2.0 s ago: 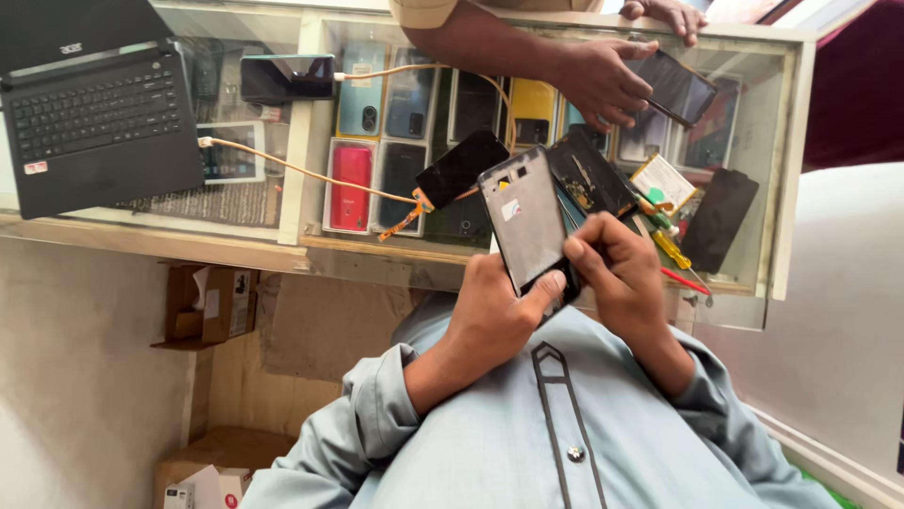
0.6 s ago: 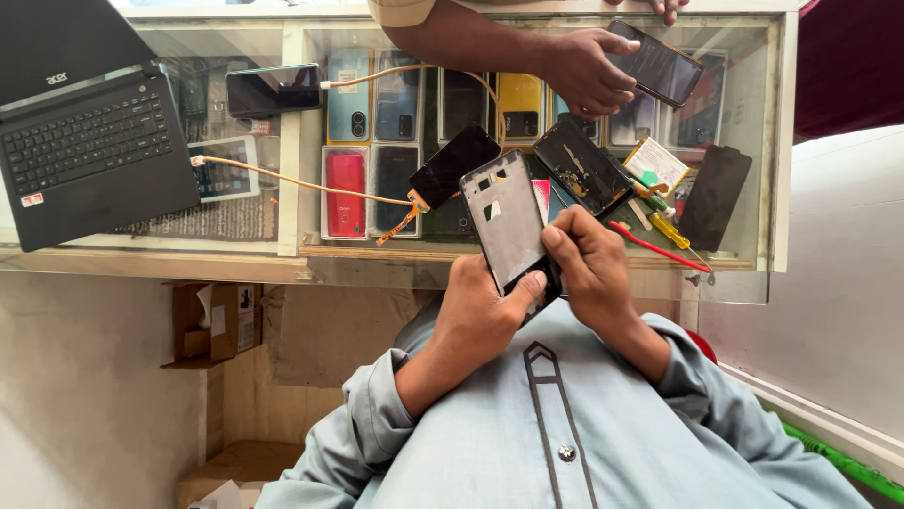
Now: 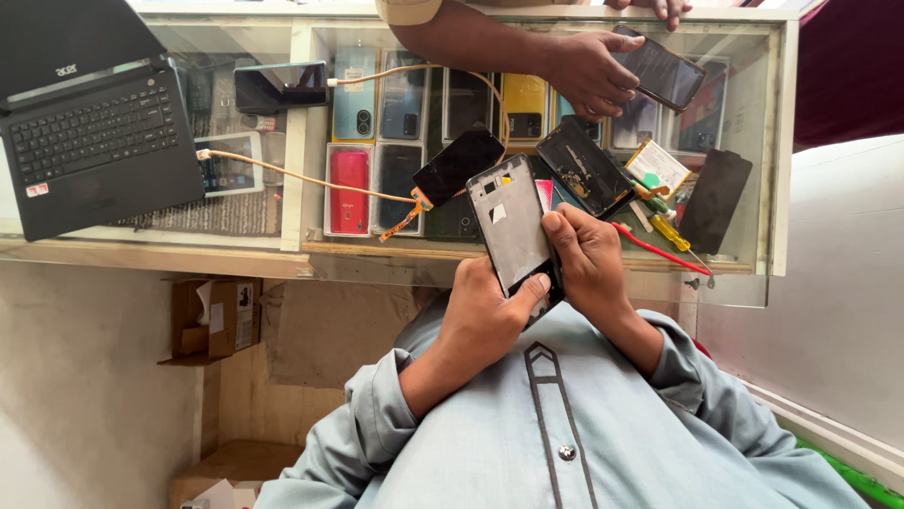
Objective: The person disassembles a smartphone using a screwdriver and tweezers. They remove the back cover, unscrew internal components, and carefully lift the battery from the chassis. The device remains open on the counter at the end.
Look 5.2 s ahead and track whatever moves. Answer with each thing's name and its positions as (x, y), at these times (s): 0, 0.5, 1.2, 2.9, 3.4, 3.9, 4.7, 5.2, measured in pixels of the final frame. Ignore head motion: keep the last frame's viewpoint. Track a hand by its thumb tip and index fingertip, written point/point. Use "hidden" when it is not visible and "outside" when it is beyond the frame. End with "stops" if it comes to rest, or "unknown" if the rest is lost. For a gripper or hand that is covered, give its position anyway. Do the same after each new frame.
grey smartphone chassis: (514, 236) (517, 239) (519, 254) (515, 240) (514, 237) (508, 236) (512, 228) (533, 236)
left hand: (541, 278)/(542, 274) (542, 282)/(542, 280) (542, 299)/(546, 276) unknown

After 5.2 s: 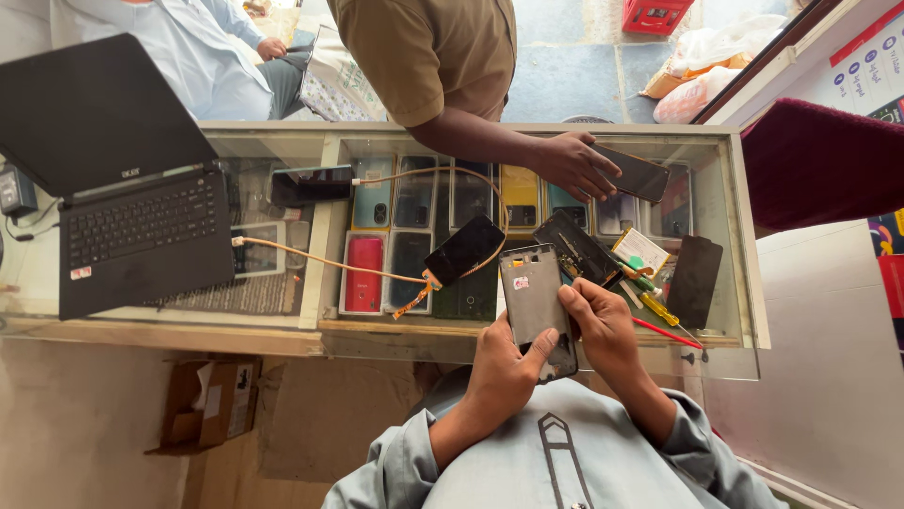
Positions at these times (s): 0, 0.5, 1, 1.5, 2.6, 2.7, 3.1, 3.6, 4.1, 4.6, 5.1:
grey smartphone chassis: (537, 311) (537, 310) (532, 307) (522, 297) (523, 311) (520, 309) (510, 295) (514, 288) (518, 291) (490, 287) (479, 286)
left hand: (552, 331)/(550, 315) (552, 332)/(547, 319) (547, 332)/(543, 322) (534, 323)/(527, 311) (532, 331)/(533, 321) (527, 326)/(531, 318) (519, 315)/(522, 309) (521, 306)/(522, 300) (525, 310)/(528, 303) (495, 306)/(500, 297) (483, 306)/(481, 301)
right hand: (564, 291)/(568, 315) (566, 297)/(570, 319) (561, 307)/(565, 317) (553, 311)/(561, 312) (554, 297)/(555, 316) (552, 299)/(551, 312) (537, 317)/(539, 298) (544, 287)/(544, 296) (549, 287)/(549, 300) (516, 318)/(521, 303) (507, 315)/(512, 317)

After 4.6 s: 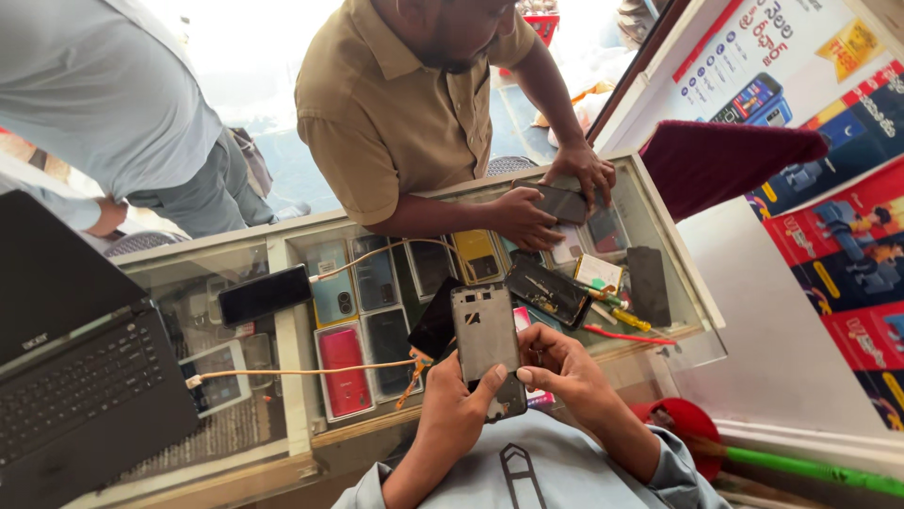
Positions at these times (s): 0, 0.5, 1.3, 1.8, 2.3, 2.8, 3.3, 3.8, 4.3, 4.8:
grey smartphone chassis: (487, 349) (476, 352) (505, 337) (538, 344) (554, 358) (510, 349) (502, 351) (522, 364) (531, 360) (536, 364)
left hand: (502, 368)/(500, 357) (491, 372)/(484, 366) (527, 352)/(521, 342) (563, 387)/(551, 354) (530, 384)/(530, 369) (486, 370)/(482, 355) (476, 367)/(467, 354) (465, 359)/(465, 320) (500, 344)/(488, 310) (502, 344)/(504, 323)
right hand: (523, 373)/(520, 355) (511, 371)/(515, 371) (567, 366)/(578, 361) (597, 299)/(573, 296) (589, 291)/(587, 295) (566, 307)/(567, 309) (558, 336)/(554, 338) (579, 386)/(573, 373) (594, 365)/(570, 336) (582, 370)/(566, 366)

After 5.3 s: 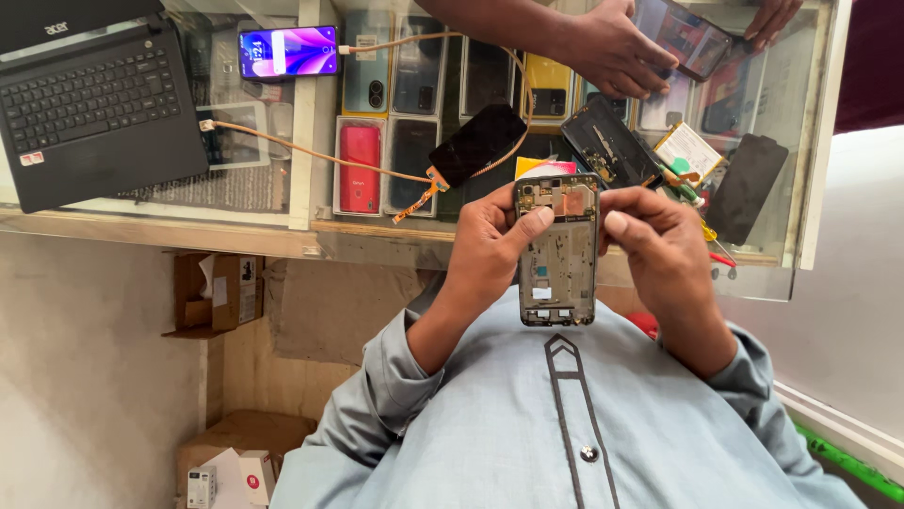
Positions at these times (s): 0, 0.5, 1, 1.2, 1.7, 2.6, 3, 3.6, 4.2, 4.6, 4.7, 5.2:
grey smartphone chassis: (557, 249) (556, 261) (553, 258) (553, 263) (556, 269) (561, 259) (556, 257) (559, 225) (555, 194) (567, 186) stops
left hand: (546, 211)/(559, 195) (554, 230)/(564, 215) (547, 226)/(558, 208) (547, 224)/(560, 211) (534, 214)/(542, 211) (544, 205)/(552, 201) (545, 208)/(556, 197) (550, 179)/(559, 162) (534, 155)/(548, 151) (553, 218)/(563, 185) (556, 223)/(562, 181) (555, 217)/(560, 188)
right hand: (614, 222)/(597, 209) (604, 222)/(601, 215) (602, 219)/(594, 211) (597, 217)/(593, 214) (594, 232)/(601, 231) (600, 220)/(607, 219) (596, 211)/(598, 210) (611, 224)/(596, 226) (616, 230)/(603, 237) (627, 219)/(615, 226) (628, 217)/(614, 226) (617, 222)/(605, 231)

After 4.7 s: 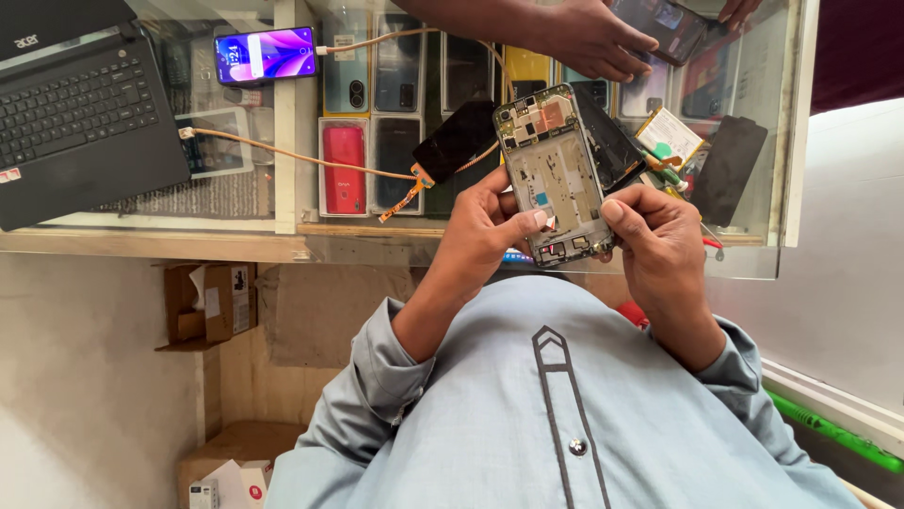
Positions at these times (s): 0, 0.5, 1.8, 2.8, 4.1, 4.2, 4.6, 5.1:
grey smartphone chassis: (554, 177) (554, 184) (485, 197) (525, 215) (523, 223) stops
white phone battery with green tab: (668, 137) (668, 137) (668, 137) (668, 137) (668, 137) (668, 137) (672, 135) (654, 152)
left hand: (543, 214)/(547, 172) (541, 208)/(545, 179) (483, 205)/(489, 202) (529, 218)/(516, 214) (195, 189)/(157, 180) (266, 202)/(244, 189) (436, 221)/(439, 212) (529, 202)/(533, 192)
right hand: (613, 204)/(601, 213) (603, 209)/(592, 219) (595, 229)/(601, 225) (660, 147)/(689, 125) (674, 143)/(707, 117) (674, 146)/(706, 121) (671, 135)/(703, 125) (686, 129)/(687, 141)

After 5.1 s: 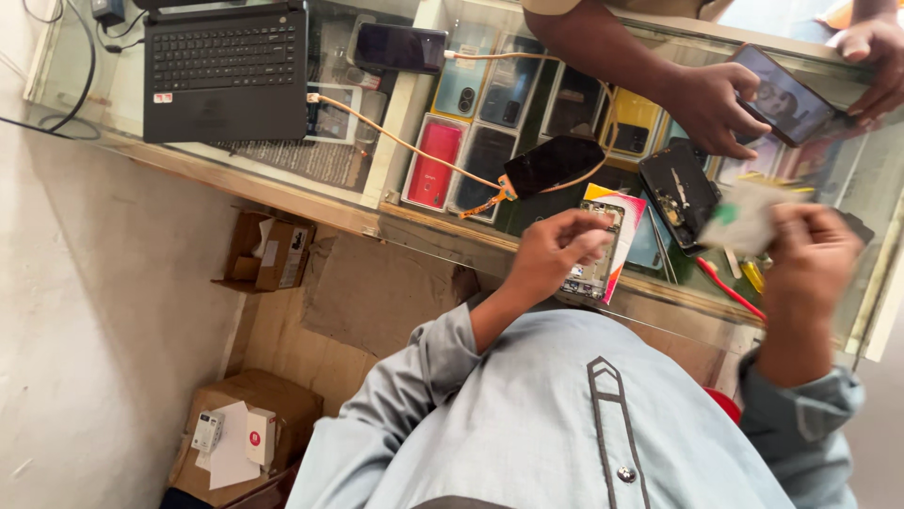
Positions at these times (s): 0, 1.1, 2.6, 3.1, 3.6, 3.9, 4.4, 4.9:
grey smartphone chassis: (593, 252) (593, 252) (593, 252) (591, 243) (583, 232) (554, 227) (572, 227) (588, 221)
white phone battery with green tab: (749, 216) (621, 236) (631, 280) (637, 282) (632, 281) (632, 275) (612, 270) (614, 266)
left hand: (599, 236)/(605, 228) (601, 253)/(602, 248) (560, 243)/(553, 228) (594, 250)/(565, 185) (595, 244)/(568, 174) (539, 199)/(584, 194) (585, 241)/(563, 180) (602, 237)/(583, 167)
right hand: (777, 209)/(775, 220) (615, 276)/(617, 285) (637, 282)/(643, 266) (640, 280)/(662, 255) (639, 281)/(654, 258) (646, 274)/(652, 256) (627, 269)/(637, 249) (644, 257)/(665, 239)

